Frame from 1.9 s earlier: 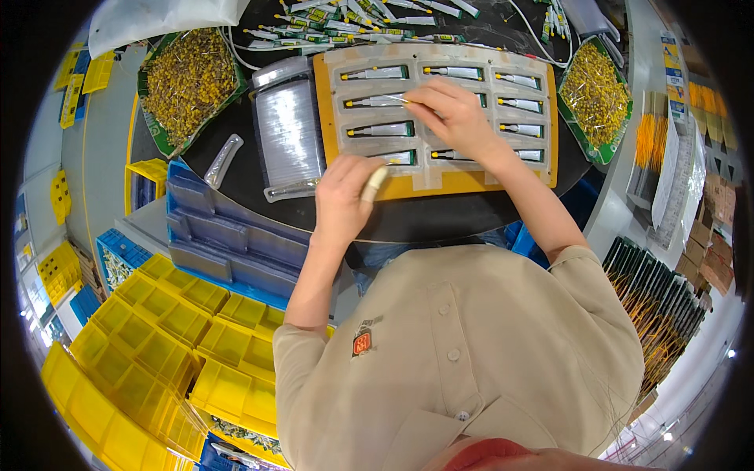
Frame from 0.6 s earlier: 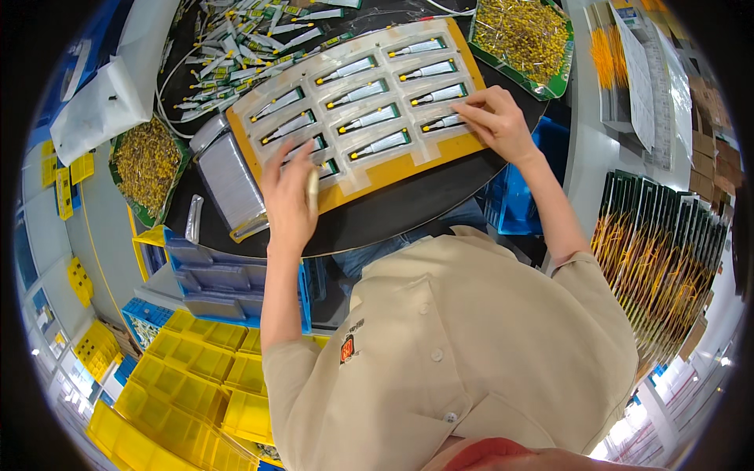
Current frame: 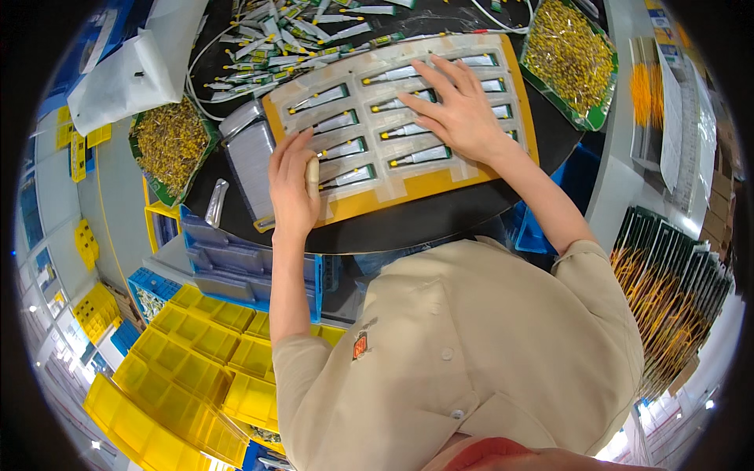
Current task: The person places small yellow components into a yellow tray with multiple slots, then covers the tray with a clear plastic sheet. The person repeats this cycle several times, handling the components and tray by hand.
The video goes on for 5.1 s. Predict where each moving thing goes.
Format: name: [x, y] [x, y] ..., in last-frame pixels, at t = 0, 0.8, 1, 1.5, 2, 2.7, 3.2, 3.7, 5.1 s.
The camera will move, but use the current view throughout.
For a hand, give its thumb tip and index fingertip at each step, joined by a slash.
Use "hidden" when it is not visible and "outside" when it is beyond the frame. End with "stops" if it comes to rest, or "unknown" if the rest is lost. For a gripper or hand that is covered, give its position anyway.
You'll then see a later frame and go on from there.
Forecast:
round black turntable: [368, 77] [368, 77] [368, 77] [368, 77] [368, 77] [371, 41] [363, 44] [371, 51] [364, 30]
yellow slotted tray: [401, 124] [401, 124] [401, 124] [401, 124] [401, 124] [401, 124] [378, 131] hidden hidden
white-backed printed card: hidden [666, 107] [666, 101] [661, 75] [546, 43] [415, 143] [385, 154] hidden hidden
green and yellow blister card with white back: hidden hidden hidden hidden hidden hidden outside outside [427, 158]
left hand: [310, 161]/[312, 154] [273, 110]/[272, 101] [186, 130]/[184, 129] [152, 141]/[141, 142] [172, 158]/[148, 158] [372, 127]/[350, 87] [342, 110]/[316, 74] [393, 278]/[401, 270] [356, 259]/[358, 237]
right hand: [420, 117]/[403, 95] [661, 114]/[662, 116] [658, 108]/[659, 116] [663, 116]/[669, 118] [627, 187]/[630, 166] [603, 127]/[598, 117] [571, 133]/[563, 123] [556, 142]/[551, 140] [350, 163]/[365, 122]

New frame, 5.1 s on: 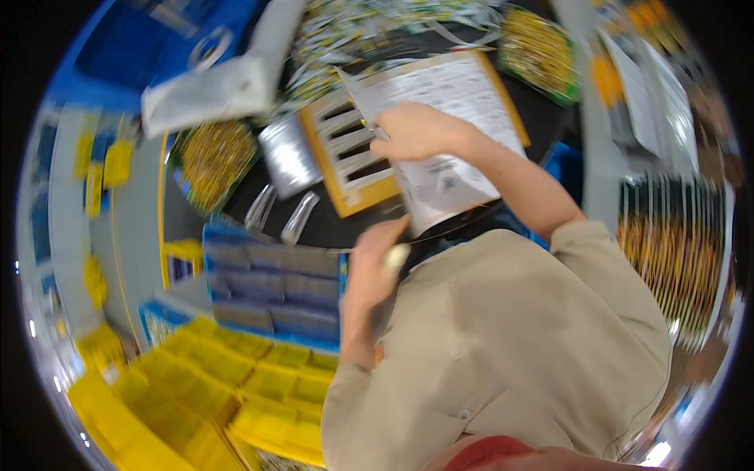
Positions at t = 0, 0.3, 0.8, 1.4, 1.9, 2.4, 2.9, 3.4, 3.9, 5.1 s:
green and yellow blister card with white back: [438, 135] [642, 138] [714, 295] hidden hidden hidden hidden hidden hidden hidden
stack of clear plastic blisters: [299, 218] [298, 214] [344, 185] [356, 150] [346, 154] [349, 178] [385, 211] [400, 136] [419, 172] [460, 136]
left hand: [384, 248]/[385, 224] [295, 225]/[287, 207] [321, 160]/[327, 152] [358, 142]/[351, 145] [346, 147]/[342, 153] [352, 166]/[351, 178] [381, 197]/[379, 203] [396, 123]/[394, 138] [418, 157]/[414, 166] [459, 122]/[456, 131]

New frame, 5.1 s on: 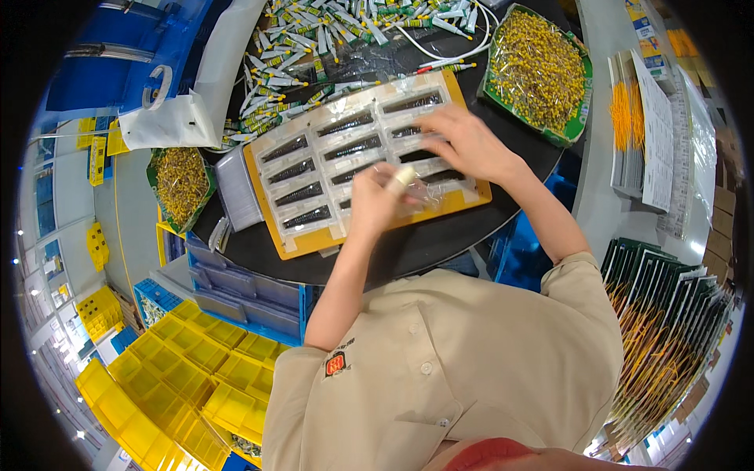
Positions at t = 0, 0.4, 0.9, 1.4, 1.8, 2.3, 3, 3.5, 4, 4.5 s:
stack of clear plastic blisters: [406, 188] [417, 199] [225, 223] [213, 233] stops
yellow-capped glue tube: hidden hidden hidden hidden hidden [279, 131] [284, 149] stops
yellow-capped glue tube: hidden hidden hidden hidden hidden hidden hidden [273, 161] [314, 215] [307, 217]
yellow-capped glue tube: hidden hidden hidden hidden hidden hidden hidden hidden [344, 113] [355, 148]
left hand: [411, 168]/[409, 175] [417, 191]/[416, 200] [223, 234]/[219, 210] [224, 233]/[208, 210] [231, 154]/[228, 137] [292, 130]/[282, 119] [265, 112]/[270, 94] [270, 174]/[264, 163] [318, 212]/[315, 201] [272, 128]/[266, 121]
right hand: [430, 153]/[422, 139] [434, 182]/[433, 177] [425, 160]/[410, 128] [369, 30]/[371, 22] [376, 118]/[367, 112] [308, 87]/[310, 82] [307, 81]/[297, 74] [310, 133]/[312, 124] [362, 116]/[351, 113] [367, 76]/[351, 70]

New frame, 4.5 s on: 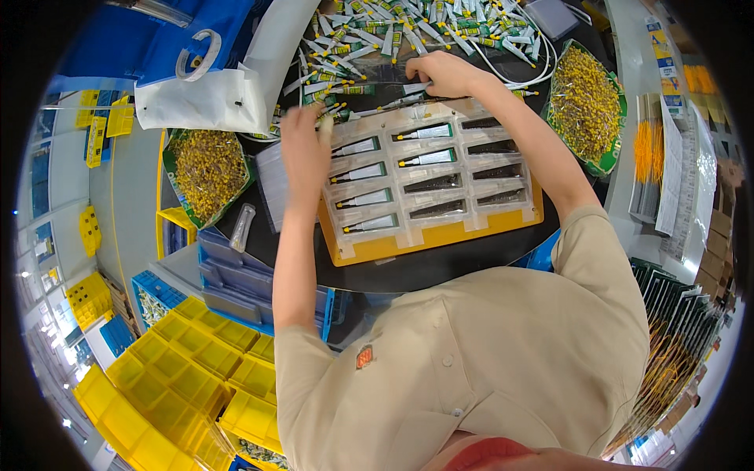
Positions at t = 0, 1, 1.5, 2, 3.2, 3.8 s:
yellow-capped glue tube: [415, 87] [433, 146] [444, 184] stops
yellow-capped glue tube: hidden [450, 44] [489, 122] stops
yellow-capped glue tube: hidden hidden [468, 43] [512, 146] [508, 155] [508, 155]
left hand: [330, 123]/[325, 113] [453, 171]/[455, 147] [437, 159]/[445, 136] [412, 73]/[403, 52] [502, 192]/[515, 170] [564, 134]/[575, 105]
right hand: [431, 83]/[415, 74] [446, 50]/[450, 43] [465, 58]/[470, 54] [510, 140]/[509, 135] [568, 99]/[559, 77] [574, 113]/[574, 102]

